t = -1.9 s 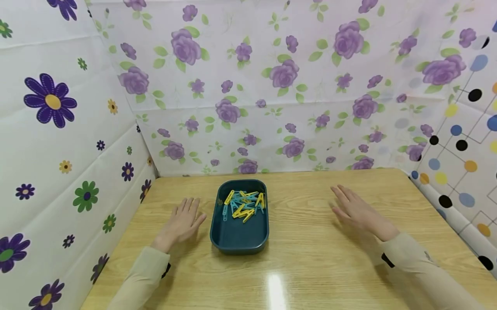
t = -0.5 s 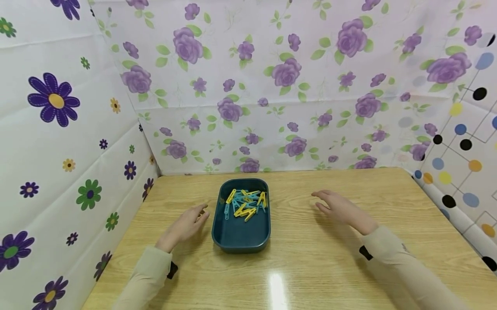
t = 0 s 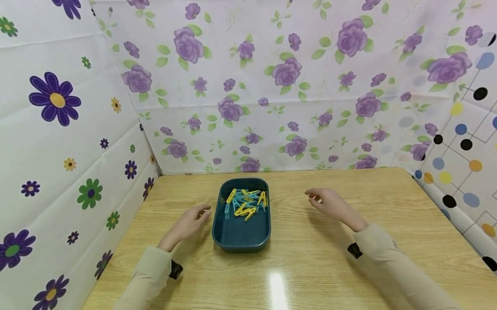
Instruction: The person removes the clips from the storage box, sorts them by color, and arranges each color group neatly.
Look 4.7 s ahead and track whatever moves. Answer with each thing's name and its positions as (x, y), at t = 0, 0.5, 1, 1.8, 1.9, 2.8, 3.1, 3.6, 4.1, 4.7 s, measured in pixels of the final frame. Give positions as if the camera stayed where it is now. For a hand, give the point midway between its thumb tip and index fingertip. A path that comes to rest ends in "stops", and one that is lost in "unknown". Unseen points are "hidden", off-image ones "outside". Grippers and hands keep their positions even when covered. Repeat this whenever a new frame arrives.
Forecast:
left hand: (209, 208) (212, 209) (214, 212) (214, 213) (215, 213) (216, 216) stops
right hand: (302, 195) (296, 198) (285, 200) (269, 197) (267, 197) (254, 197) (249, 196) (244, 194) (238, 190) (236, 195)

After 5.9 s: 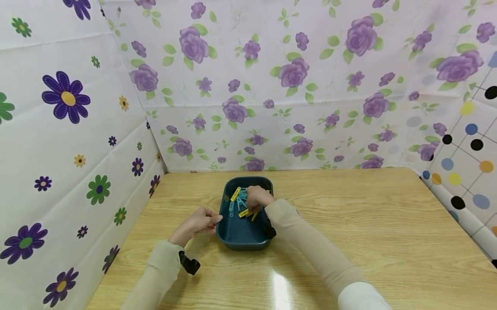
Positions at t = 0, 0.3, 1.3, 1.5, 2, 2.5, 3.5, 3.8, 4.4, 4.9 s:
yellow clothespin: (245, 213) (244, 211) (248, 194) (251, 192) (260, 183) (272, 181) (292, 184) (296, 186) (297, 193) (297, 195)
right hand: (247, 203) (244, 203) (249, 197) (250, 194) (259, 186) (269, 183) (286, 187) (290, 189) (293, 197) (293, 202)

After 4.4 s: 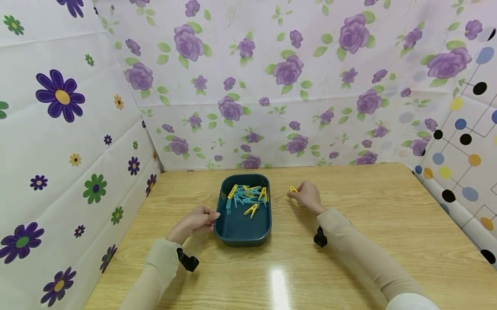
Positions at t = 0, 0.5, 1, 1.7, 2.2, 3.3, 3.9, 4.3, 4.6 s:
right hand: (289, 194) (290, 198) (289, 199) (290, 191) (275, 183) (246, 188) (244, 209) (246, 213) (244, 213)

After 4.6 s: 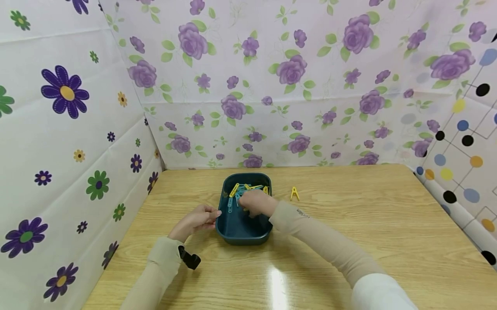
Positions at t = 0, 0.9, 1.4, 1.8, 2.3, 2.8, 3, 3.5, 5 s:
yellow clothespin: (248, 210) (254, 195) (261, 194) (269, 189) (285, 184) (308, 180) (313, 183) (309, 190) (304, 193)
right hand: (245, 212) (257, 196) (262, 196) (270, 193) (283, 188) (302, 185) (307, 186) (305, 192) (305, 196)

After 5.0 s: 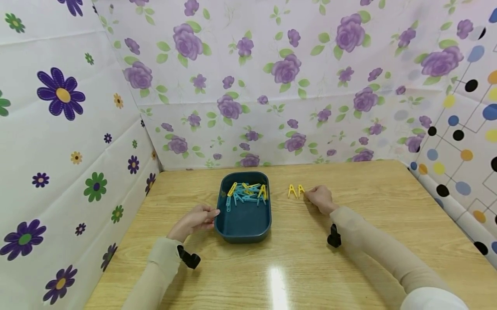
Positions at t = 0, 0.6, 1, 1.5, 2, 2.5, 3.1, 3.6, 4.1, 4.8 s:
yellow clothespin: (232, 189) (232, 189) (232, 189) (232, 189) (232, 189) (232, 189) (231, 198) (233, 200) (235, 187) (246, 181)
right hand: (302, 194) (288, 183) (272, 177) (249, 174) (238, 177) (234, 180) (230, 191) (234, 198) (236, 190) (244, 182)

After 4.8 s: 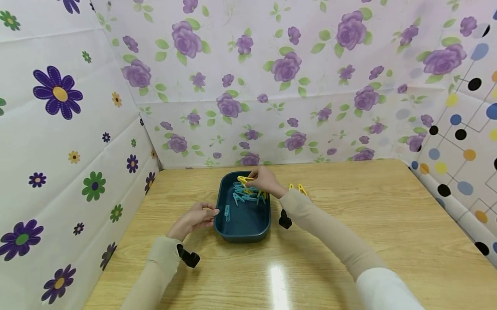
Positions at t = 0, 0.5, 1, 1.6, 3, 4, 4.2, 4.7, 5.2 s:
yellow clothespin: (245, 180) (251, 178) (257, 176) (268, 177) (301, 182) (313, 187) stops
right hand: (244, 182) (249, 179) (255, 179) (265, 181) (295, 185) (308, 190) (307, 190) (311, 190) (311, 189)

